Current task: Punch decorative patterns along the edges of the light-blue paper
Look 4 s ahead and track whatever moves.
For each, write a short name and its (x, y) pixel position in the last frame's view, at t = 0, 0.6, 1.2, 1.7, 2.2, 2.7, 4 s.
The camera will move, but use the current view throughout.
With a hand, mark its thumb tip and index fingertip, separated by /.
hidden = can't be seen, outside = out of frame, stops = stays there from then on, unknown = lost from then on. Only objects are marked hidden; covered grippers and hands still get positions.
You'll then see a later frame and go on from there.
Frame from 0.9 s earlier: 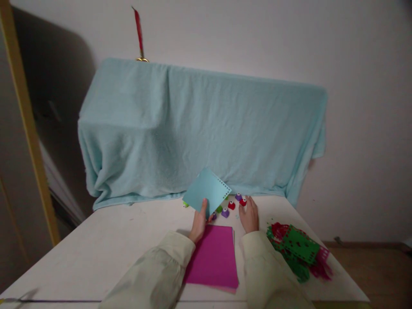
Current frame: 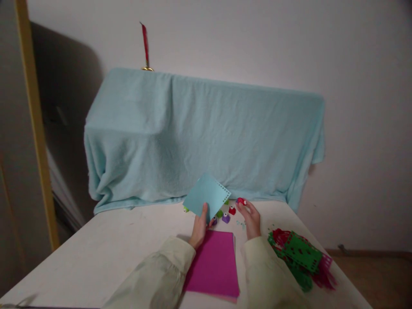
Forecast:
light-blue paper sheet: (207, 197) (209, 194) (210, 195) (210, 194) (210, 194) (213, 195) (218, 197)
red craft punch: (242, 202) (231, 205) (235, 212) (234, 210) (234, 210) (228, 208) (228, 209)
left hand: (206, 206)/(211, 208) (215, 210)/(216, 220) (215, 211)/(217, 222) (215, 211)/(217, 222) (215, 211)/(217, 222) stops
right hand: (240, 204)/(242, 200) (228, 210)/(229, 200) (235, 204)/(228, 209) (234, 206)/(231, 202) (237, 203)/(230, 209) (226, 210)/(225, 206) (225, 212)/(225, 207)

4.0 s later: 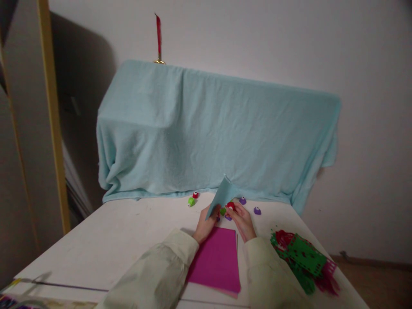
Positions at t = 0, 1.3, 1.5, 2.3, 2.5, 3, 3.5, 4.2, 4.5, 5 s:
light-blue paper sheet: (222, 195) hidden hidden (224, 196) (224, 197) (224, 196) (227, 197) stops

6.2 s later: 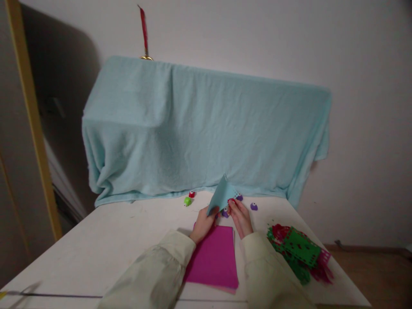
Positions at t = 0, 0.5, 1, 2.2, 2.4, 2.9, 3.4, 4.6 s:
right hand: (231, 202)/(228, 201) (231, 203)/(228, 202) (236, 201)/(233, 198) (223, 207)/(223, 204) (223, 207)/(223, 203) (222, 209)/(222, 204) (223, 207)/(223, 205) (225, 205)/(224, 209)

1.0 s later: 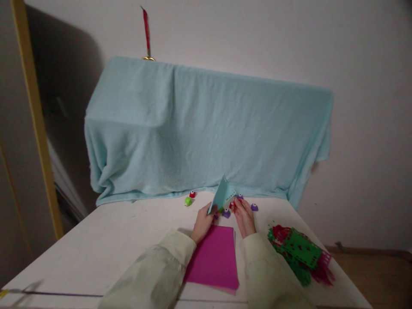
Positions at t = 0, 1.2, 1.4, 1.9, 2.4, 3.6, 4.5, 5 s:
right hand: (237, 202)/(234, 199) (224, 208)/(224, 204) (224, 208)/(224, 204) (223, 209)/(223, 204) (224, 208)/(223, 206) (226, 205)/(225, 210) stops

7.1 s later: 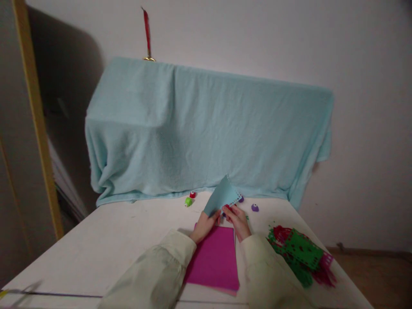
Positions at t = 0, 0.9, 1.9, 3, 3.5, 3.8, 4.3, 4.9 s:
red craft punch: (227, 209) (226, 208) (229, 208) (232, 214) stops

